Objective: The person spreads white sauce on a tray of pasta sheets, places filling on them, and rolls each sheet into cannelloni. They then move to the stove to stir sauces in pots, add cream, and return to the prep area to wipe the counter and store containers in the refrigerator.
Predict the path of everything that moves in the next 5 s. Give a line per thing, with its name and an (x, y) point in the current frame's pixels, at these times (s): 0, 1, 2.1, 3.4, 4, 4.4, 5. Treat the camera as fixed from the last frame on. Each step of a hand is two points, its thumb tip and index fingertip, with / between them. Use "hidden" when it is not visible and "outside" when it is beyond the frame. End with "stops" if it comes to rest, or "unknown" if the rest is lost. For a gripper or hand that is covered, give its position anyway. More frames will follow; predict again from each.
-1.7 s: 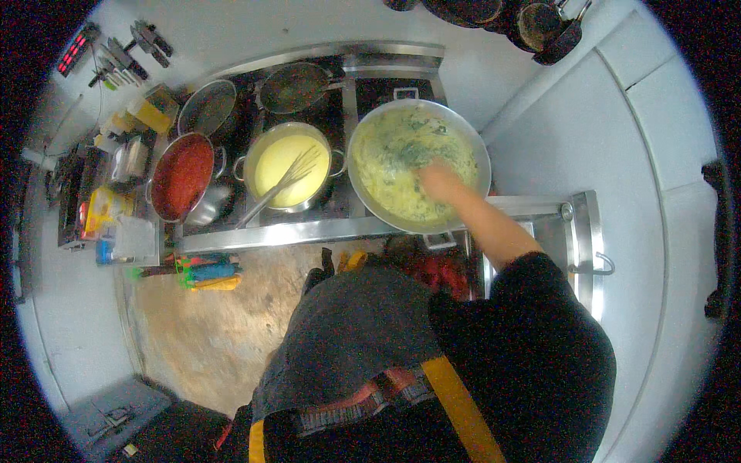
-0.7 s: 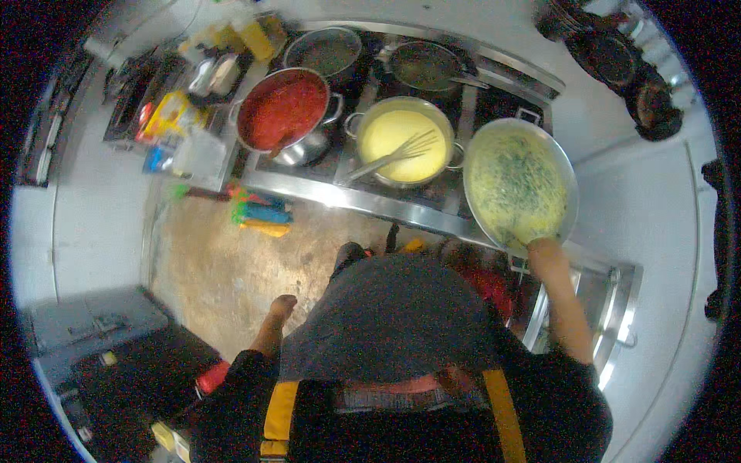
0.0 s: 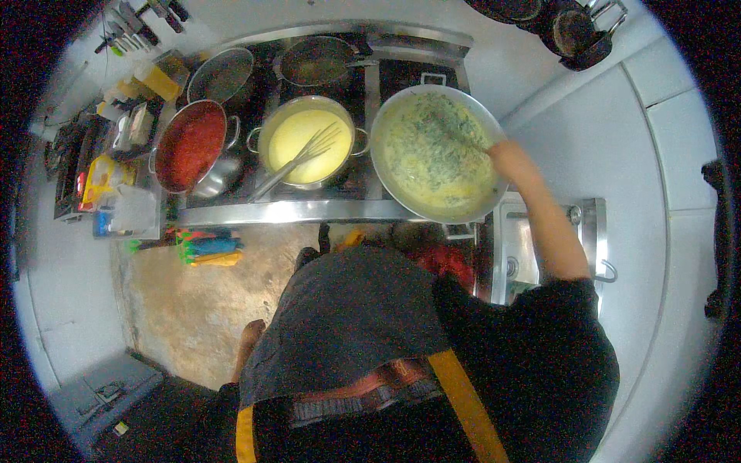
wooden spoon: (475, 146) (490, 159) (442, 160) (480, 214) stops
metal whisk: (296, 162) (296, 162) (296, 162) (320, 159) (295, 163) (302, 176) (309, 177)
left hand: (269, 326)/(269, 325) (271, 336)/(264, 339) (259, 329)/(257, 329) (226, 321)/(225, 318) (218, 304)/(219, 301) (221, 329)/(221, 326) (129, 285)/(125, 284)
right hand: (494, 161)/(494, 160) (494, 168)/(495, 171) (450, 176)/(451, 175) (313, 169)/(314, 158) (293, 188)/(299, 184) (299, 195)/(300, 190) (306, 185)/(309, 179)

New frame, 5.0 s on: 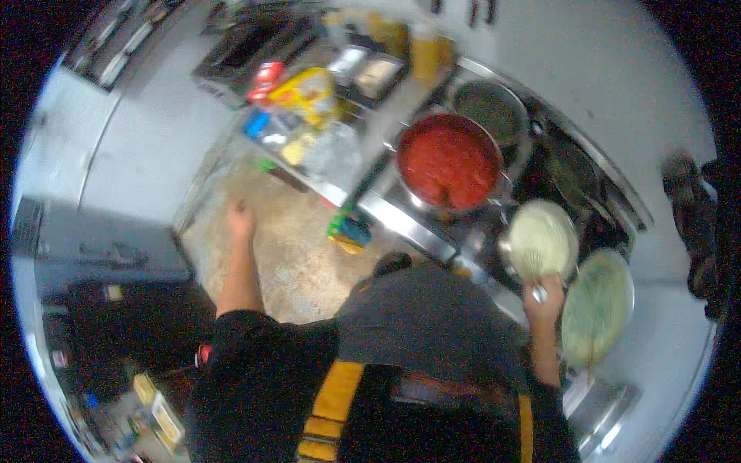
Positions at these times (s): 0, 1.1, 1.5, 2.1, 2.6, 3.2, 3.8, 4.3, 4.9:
metal whisk: (538, 273) (537, 259) (532, 261) (529, 263) (530, 264) (532, 266) (532, 259) (526, 269) (539, 278)
red, white and blue cream carton: (261, 93) (232, 94) (205, 112) (499, 233) (528, 247) (539, 246) (545, 247) (536, 244) (530, 238)
left hand: (248, 209)/(241, 204) (253, 110)/(239, 103) (214, 122)/(206, 111) (445, 241)/(447, 195) (494, 250)/(492, 221) (506, 245)/(502, 210) (505, 243)/(504, 211) (494, 235)/(499, 206) (501, 214)/(500, 204)
right hand: (532, 277)/(537, 274) (529, 264)/(536, 264) (523, 263)/(529, 262) (517, 272)/(523, 273) (519, 285)/(528, 282) (519, 286)/(528, 283) (513, 282)/(521, 276) (514, 287)/(523, 282) (527, 296)/(533, 295)

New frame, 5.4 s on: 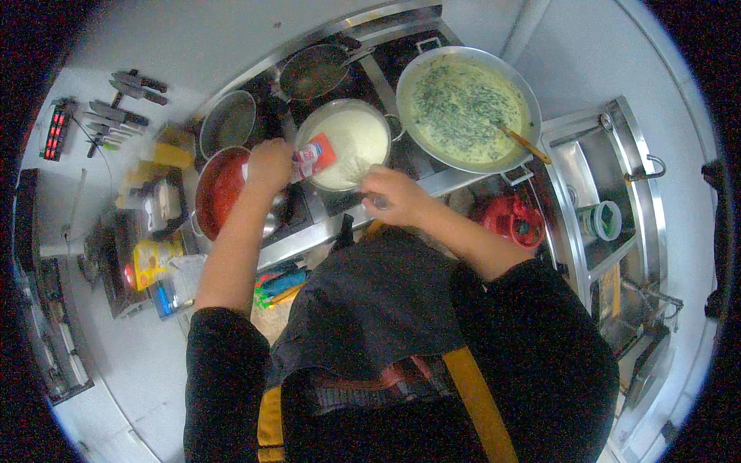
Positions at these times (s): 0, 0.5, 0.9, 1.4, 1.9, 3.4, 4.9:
metal whisk: (367, 183) (351, 190) (350, 170) stops
red, white and blue cream carton: (303, 160) (286, 144) (304, 143) (290, 178) (259, 245) (255, 361) (345, 316)
left hand: (287, 160)/(286, 155) (290, 142)/(287, 139) (299, 157)/(287, 156) (288, 189)/(278, 185) (265, 257)/(258, 247) (261, 366)/(254, 359) (336, 309)/(340, 296)
right hand: (368, 202)/(370, 194) (354, 207)/(353, 199) (348, 201)/(348, 190) (349, 200)/(348, 187) (398, 215)/(394, 204) (496, 187)/(490, 186) (351, 338)/(357, 297)

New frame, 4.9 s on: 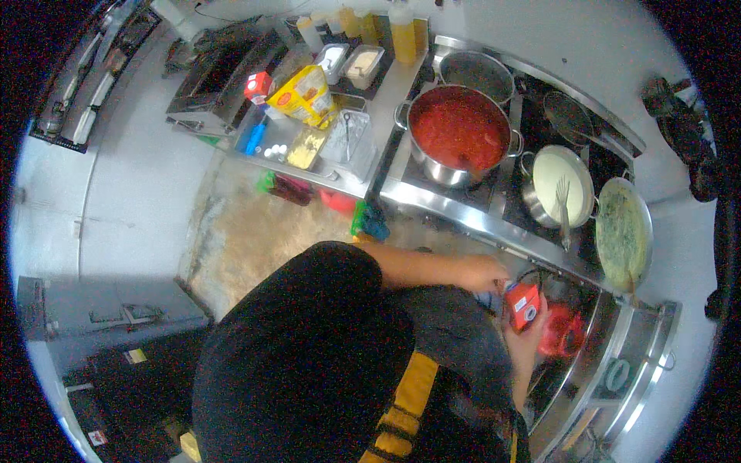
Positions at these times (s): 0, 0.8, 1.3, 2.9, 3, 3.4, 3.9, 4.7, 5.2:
red, white and blue cream carton: (515, 303) (490, 343) (476, 362) (452, 366) (452, 364) (433, 361) (427, 388) (395, 425) outside
bunch of small white caps: (276, 152) (276, 152) (276, 152) hidden hidden hidden (268, 139) (391, 342) (487, 430)
left hand: (492, 293)/(500, 285) (263, 168)/(264, 162) (266, 148)/(265, 147) (292, 168)/(290, 166) (292, 169)/(289, 165) (290, 151)/(282, 153) (274, 116)/(274, 123) (424, 330)/(410, 333) (504, 423)/(500, 425)
right hand: (504, 324)/(540, 294) (465, 376)/(489, 372) (436, 348)/(459, 353) (405, 346)/(429, 354) (405, 345)/(429, 353) (397, 345)/(417, 351) (395, 373)/(414, 381) (404, 450)/(400, 458) outside

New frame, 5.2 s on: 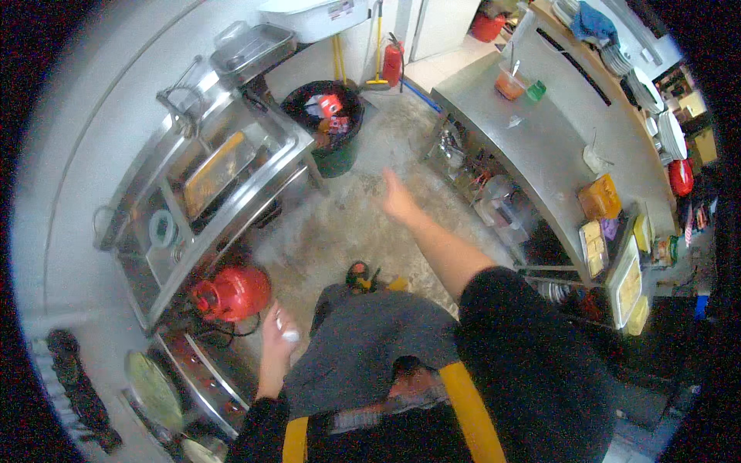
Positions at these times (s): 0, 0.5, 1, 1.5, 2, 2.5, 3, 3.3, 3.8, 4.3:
bunch of small white caps: (288, 333) (282, 115) hidden hidden hidden hidden hidden hidden hidden hidden
purple cloth: (610, 227) (610, 227) (610, 227) (610, 227) (610, 227) (610, 227) (603, 213) (602, 213) (610, 204) (610, 204)
clear empty plastic container: hidden hidden hidden hidden (605, 207) (605, 207) (605, 207) (605, 207) (604, 220) (605, 169)
left hand: (275, 302)/(276, 315) (273, 95)/(283, 97) (267, 95)/(272, 101) (314, 122)/(314, 130) (364, 128)/(360, 132) (400, 159)/(399, 162) (385, 173)/(379, 177) (382, 185)/(374, 190) (386, 197)/(378, 201) (439, 152)/(430, 157)
right hand: (376, 198)/(387, 167) (507, 327)/(510, 329) (513, 247)/(515, 244) (482, 218)/(485, 221) (548, 241)/(547, 244) (601, 227)/(600, 235) (596, 222)/(596, 230) (592, 226)/(591, 230) (602, 232)/(599, 232) (615, 183)/(612, 183)

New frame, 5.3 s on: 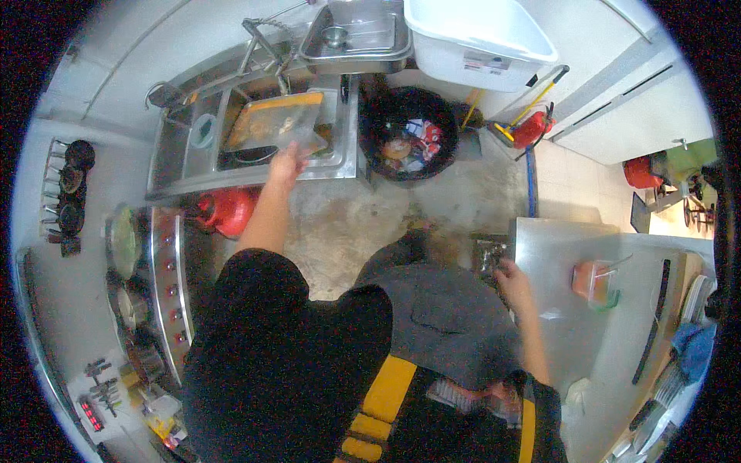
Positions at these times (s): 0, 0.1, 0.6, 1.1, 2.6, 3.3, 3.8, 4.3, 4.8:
purple cloth: (542, 438) (542, 438) (542, 438) (542, 438) (509, 386) (556, 310) (518, 285) (498, 229) (482, 374)
clear empty plastic container: (299, 137) (289, 124) hidden hidden hidden hidden hidden hidden hidden
left hand: (293, 141)/(299, 145) (299, 135)/(300, 139) (371, 220)/(367, 215) (408, 254)/(405, 249) (386, 215)/(382, 210) (352, 288)/(349, 287) (338, 316)/(334, 316) (344, 284)/(339, 284) (550, 228)/(542, 230)
right hand: (497, 273)/(504, 261) (498, 291)/(503, 284) (466, 361)/(469, 357) (498, 434)/(494, 432) (502, 377)/(515, 387) (549, 292)/(563, 277) (518, 263)/(538, 267) (496, 227)/(497, 211) (472, 374)/(473, 371)

